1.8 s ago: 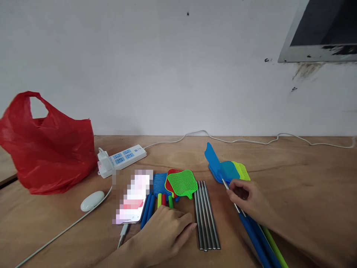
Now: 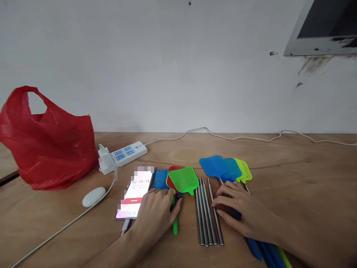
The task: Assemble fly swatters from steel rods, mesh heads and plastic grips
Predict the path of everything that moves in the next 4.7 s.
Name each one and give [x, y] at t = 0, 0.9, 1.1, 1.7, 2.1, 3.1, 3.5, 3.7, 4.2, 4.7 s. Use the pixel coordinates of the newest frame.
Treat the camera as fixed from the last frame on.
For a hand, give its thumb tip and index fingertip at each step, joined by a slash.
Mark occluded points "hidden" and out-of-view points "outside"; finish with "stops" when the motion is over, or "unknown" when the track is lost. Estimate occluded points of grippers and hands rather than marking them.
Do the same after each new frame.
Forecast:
green plastic grip: [175, 217] [188, 218] [188, 217] [190, 220] [190, 220] [190, 214] [191, 214] [192, 217] [193, 220] [196, 214]
steel rod: [215, 212] [229, 215] [228, 210] [241, 183] [230, 192] [226, 197] [225, 195] [221, 204] [220, 210] [225, 197]
left hand: [178, 198]/[169, 206] [194, 216]/[186, 224] [194, 217]/[188, 223] [196, 220]/[187, 227] [197, 222]/[189, 226] [196, 218]/[195, 224] [196, 219]/[191, 224] [196, 223]/[192, 228] [197, 226]/[193, 232] [196, 221]/[191, 229]
right hand: [221, 209]/[213, 211] [227, 207]/[234, 213] [227, 204]/[233, 211] [238, 184]/[233, 185] [227, 196]/[226, 191] [231, 189]/[226, 195] [230, 191]/[224, 194] [225, 201]/[217, 199] [221, 212]/[214, 210] [229, 191]/[225, 193]

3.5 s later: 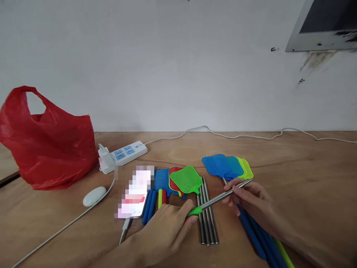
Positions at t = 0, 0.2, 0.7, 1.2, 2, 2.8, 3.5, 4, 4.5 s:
green plastic grip: [191, 214] [193, 216] [193, 219] [196, 214] [265, 235] [272, 240] [282, 255] [282, 256] [277, 259]
steel rod: [226, 194] [221, 203] [220, 209] [226, 196] [246, 195] [242, 198] [239, 230] [238, 231] [237, 233]
green mesh swatter head: [186, 179] [186, 179] [186, 179] [186, 179] [187, 190] [188, 192] [190, 190] [189, 190] [186, 192]
left hand: [196, 218]/[191, 224] [196, 222]/[192, 227] [197, 225]/[193, 231] [197, 221]/[191, 228] [190, 205]/[192, 187] [193, 209]/[187, 182] [194, 206]/[188, 181] [194, 208]/[186, 177] [194, 207]/[183, 173]
right hand: [231, 190]/[224, 193] [226, 200]/[218, 198] [221, 212]/[215, 210] [230, 190]/[226, 192] [236, 174]/[237, 192] [230, 178]/[228, 195] [219, 216]/[214, 220] [217, 217]/[213, 219] [215, 219]/[211, 221]

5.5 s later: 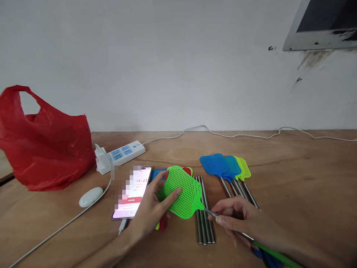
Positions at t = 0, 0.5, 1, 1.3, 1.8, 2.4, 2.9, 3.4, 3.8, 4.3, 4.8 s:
green plastic grip: [277, 255] [279, 258] [279, 259] [282, 257] [239, 241] [180, 215] [180, 201] [186, 201] hidden hidden hidden
steel rod: [237, 230] [239, 232] [241, 233] [243, 231] [236, 204] [205, 201] [199, 190] [203, 196] [202, 206] [203, 215] [206, 209]
green mesh swatter head: [182, 192] [186, 196] [188, 197] [192, 192] [232, 159] [252, 180] [239, 171] [250, 175] [254, 185] [252, 188] [273, 186]
left hand: [181, 188]/[176, 173] [184, 197]/[176, 175] [185, 203]/[178, 176] [181, 193]/[177, 170] [185, 193]/[188, 210] [194, 211]/[194, 214] [185, 204]/[188, 205] [189, 205]/[188, 206] [193, 212]/[187, 217] [192, 224]/[183, 234] [183, 218]/[175, 228]
right hand: [213, 217]/[210, 220] [213, 216]/[212, 227] [214, 216]/[215, 222] [216, 210]/[218, 221] [233, 179]/[228, 183] [222, 196]/[211, 194] [262, 156]/[256, 145] [217, 196]/[215, 192] [213, 205]/[219, 205] [216, 210]/[222, 219] [232, 200]/[238, 213]

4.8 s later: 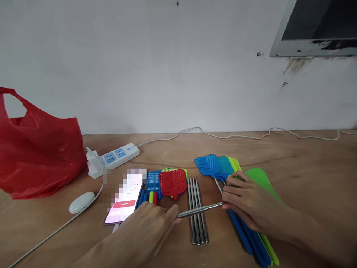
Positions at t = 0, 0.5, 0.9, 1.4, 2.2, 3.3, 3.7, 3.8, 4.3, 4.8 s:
green plastic grip: hidden hidden hidden hidden [148, 226] [176, 217] [169, 211] [169, 210] [186, 209] [230, 234]
steel rod: [199, 210] [194, 221] [189, 219] [189, 217] [184, 217] [191, 212] [194, 204] [193, 203] [196, 194] [214, 198]
green mesh swatter head: [261, 185] [251, 197] [248, 189] [251, 191] [250, 198] [237, 202] [241, 196] [240, 193] [226, 163] [202, 161]
left hand: [177, 220]/[168, 230] [179, 230]/[173, 239] [173, 230]/[167, 241] [167, 229]/[158, 241] [157, 228]/[151, 235] [181, 220]/[174, 228] [169, 216]/[169, 219] [169, 214]/[170, 215] [187, 211]/[182, 233] [187, 215]/[176, 230]
right hand: [224, 199]/[229, 212] [204, 218]/[211, 223] [212, 209]/[216, 222] [212, 209]/[216, 218] [239, 186]/[234, 189] [226, 192]/[222, 192] [230, 186]/[225, 187] [234, 177]/[226, 181] [210, 181]/[203, 180] [208, 178]/[209, 188]

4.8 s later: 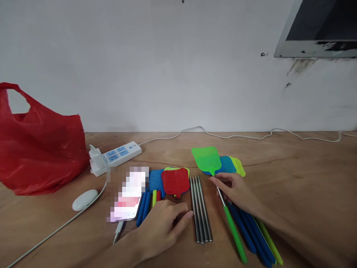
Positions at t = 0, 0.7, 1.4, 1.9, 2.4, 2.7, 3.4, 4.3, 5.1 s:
green plastic grip: [235, 233] [234, 235] [244, 241] [243, 245] stops
steel rod: [221, 197] [222, 189] [226, 197] [227, 208] stops
green mesh swatter head: [207, 160] [203, 168] [214, 170] [210, 171] stops
red plastic grip: [159, 196] [159, 196] [159, 196] [159, 196] [160, 227] [165, 223] [178, 213] [176, 208] [178, 214]
steel rod: [205, 208] [205, 208] [205, 208] [205, 208] [205, 208] [204, 210] [214, 206] [221, 183] [214, 213]
left hand: [191, 213]/[180, 228] [189, 220]/[180, 232] [190, 221]/[182, 233] [185, 209]/[181, 221] [171, 191]/[167, 189] [176, 196]/[177, 195] [189, 211]/[191, 206] [186, 205]/[183, 214] [188, 214]/[184, 223]
right hand: [211, 177]/[212, 187] [214, 186]/[218, 184] [224, 193]/[222, 188] [222, 190]/[218, 188] [212, 202]/[206, 200] [211, 208]/[201, 203] [211, 201]/[217, 204] [217, 179]/[214, 190] [210, 217]/[216, 230]

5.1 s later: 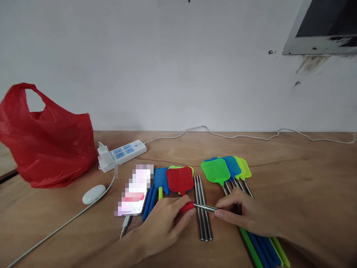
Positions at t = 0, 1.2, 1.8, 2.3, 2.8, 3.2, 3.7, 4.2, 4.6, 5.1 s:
red plastic grip: [185, 208] [185, 208] [185, 210] [188, 210] [191, 207] [193, 209] [265, 230] [272, 233] [272, 234] [283, 244]
steel rod: [219, 211] [218, 188] [220, 190] [217, 198] [220, 193] [221, 195] [242, 188] [239, 191] [237, 193] [233, 218]
red mesh swatter head: [180, 179] [180, 179] [180, 179] [180, 179] [180, 179] [180, 179] [182, 181] [183, 190] [186, 191] [187, 191]
left hand: [193, 211]/[189, 219] [193, 210]/[189, 219] [192, 212]/[188, 219] [195, 215]/[194, 216] [192, 212]/[188, 218] [194, 215]/[190, 224] [185, 195]/[183, 182] [188, 204]/[184, 180] [190, 206]/[183, 182] [192, 202]/[185, 181]
right hand: [215, 215]/[221, 228] [226, 176]/[220, 182] [224, 185]/[218, 188] [217, 197]/[212, 199] [219, 193]/[211, 193] [221, 191]/[213, 193] [232, 169]/[237, 188] [225, 173]/[235, 193] [223, 177]/[232, 196] [214, 205]/[207, 219]

